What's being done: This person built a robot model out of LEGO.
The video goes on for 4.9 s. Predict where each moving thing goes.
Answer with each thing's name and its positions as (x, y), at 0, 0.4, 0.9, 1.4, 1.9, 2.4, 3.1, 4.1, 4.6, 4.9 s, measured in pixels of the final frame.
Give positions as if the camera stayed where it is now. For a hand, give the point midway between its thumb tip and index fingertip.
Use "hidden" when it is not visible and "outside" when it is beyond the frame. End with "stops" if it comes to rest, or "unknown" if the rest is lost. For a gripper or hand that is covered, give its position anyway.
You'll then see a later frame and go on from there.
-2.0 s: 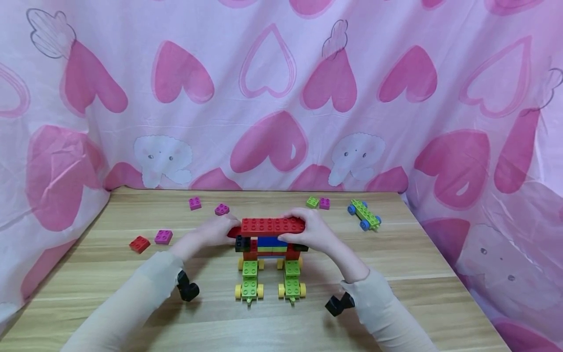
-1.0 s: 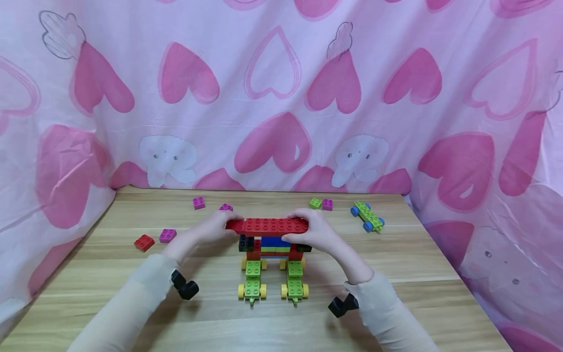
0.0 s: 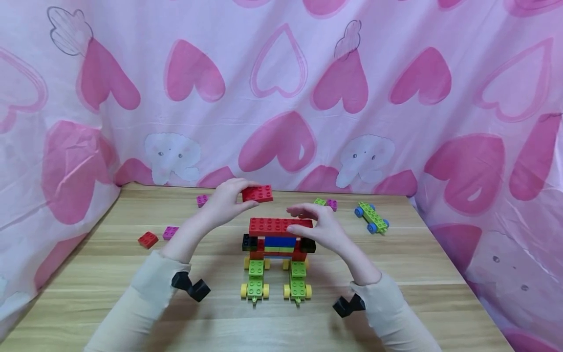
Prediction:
red 2x4 LEGO brick: (257, 194) (271, 203) (279, 212) (282, 216) (282, 218) stops
left hand: (260, 195) (274, 204) (282, 214) (281, 219) (276, 221) stops
right hand: (288, 219) (292, 208) (287, 213) (289, 220) (289, 222) stops

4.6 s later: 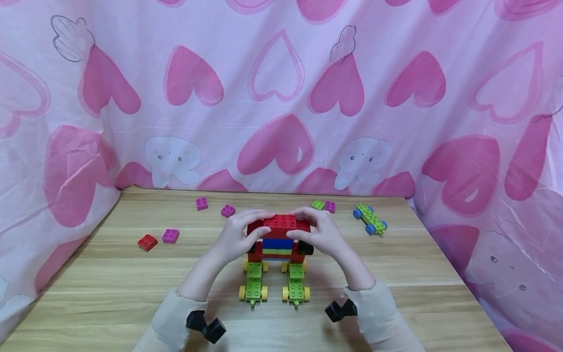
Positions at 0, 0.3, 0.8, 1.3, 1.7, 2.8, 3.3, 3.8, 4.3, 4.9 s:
left hand: (272, 225) (273, 225) (273, 225) (272, 226) (272, 226) (246, 218) (204, 215) (176, 220) (174, 234) (175, 238)
right hand: (287, 225) (287, 226) (287, 226) (287, 226) (287, 227) (276, 221) (264, 223) stops

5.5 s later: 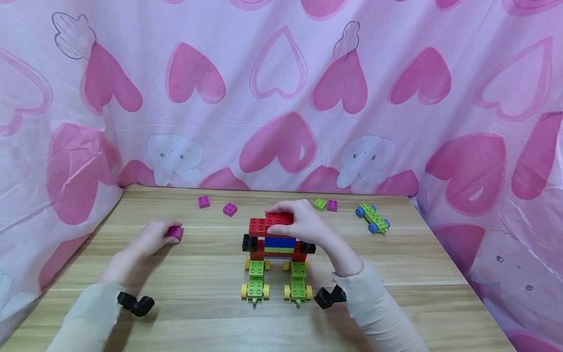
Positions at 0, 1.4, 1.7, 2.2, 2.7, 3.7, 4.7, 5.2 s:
magenta 2x2 LEGO brick: (175, 232) (231, 215) (239, 215) (244, 220) (247, 221) stops
left hand: (179, 233) (237, 217) (244, 217) (252, 222) (254, 223) (255, 222) (256, 222) (233, 206)

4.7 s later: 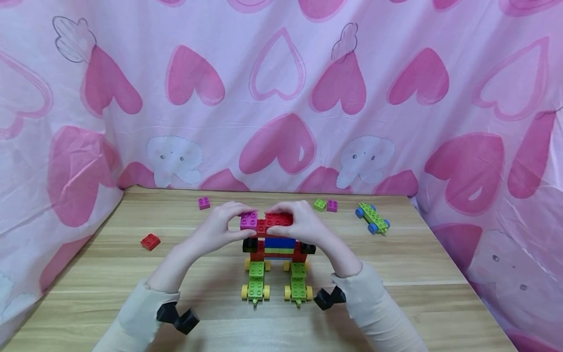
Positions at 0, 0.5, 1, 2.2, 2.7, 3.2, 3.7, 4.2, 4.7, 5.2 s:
magenta 2x2 LEGO brick: (204, 203) (204, 203) (204, 203) (204, 203) (204, 202) (203, 207) (207, 201) (213, 198) (222, 200) (233, 210)
left hand: (256, 222) (233, 207) (207, 198) (202, 200) (205, 201) (205, 207) (209, 201) (218, 197) (226, 201) (237, 213)
right hand: (266, 223) (265, 223) (263, 220) (250, 224) stops

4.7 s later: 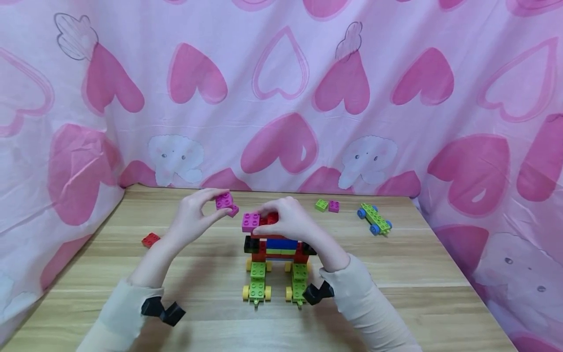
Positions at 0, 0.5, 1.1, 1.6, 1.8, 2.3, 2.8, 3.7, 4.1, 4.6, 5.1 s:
magenta 2x2 LEGO brick: (224, 201) (235, 212) (240, 216) stops
left hand: (228, 201) (239, 214) (244, 218) (246, 217) (247, 217) (249, 218) (248, 217) (246, 216) (232, 201) (220, 199) (228, 207)

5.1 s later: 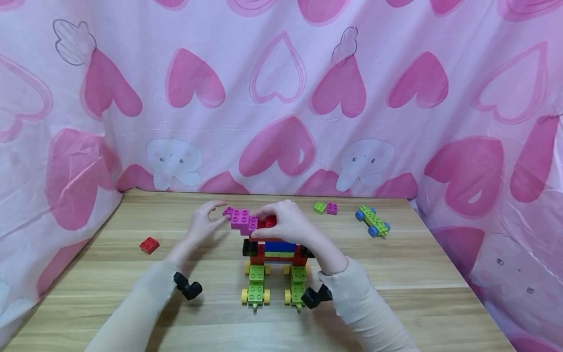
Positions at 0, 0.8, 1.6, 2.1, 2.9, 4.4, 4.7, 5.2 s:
magenta 2x2 LEGO brick: (229, 212) (229, 212) (230, 212) (229, 212) (227, 210) (258, 179) (278, 185) (302, 195)
left hand: (227, 210) (230, 214) (228, 211) (228, 211) (229, 211) (265, 180) (285, 186) (307, 197)
right hand: (251, 227) (251, 227) (251, 227) (250, 227) (250, 227) (282, 188) (299, 186) (312, 197)

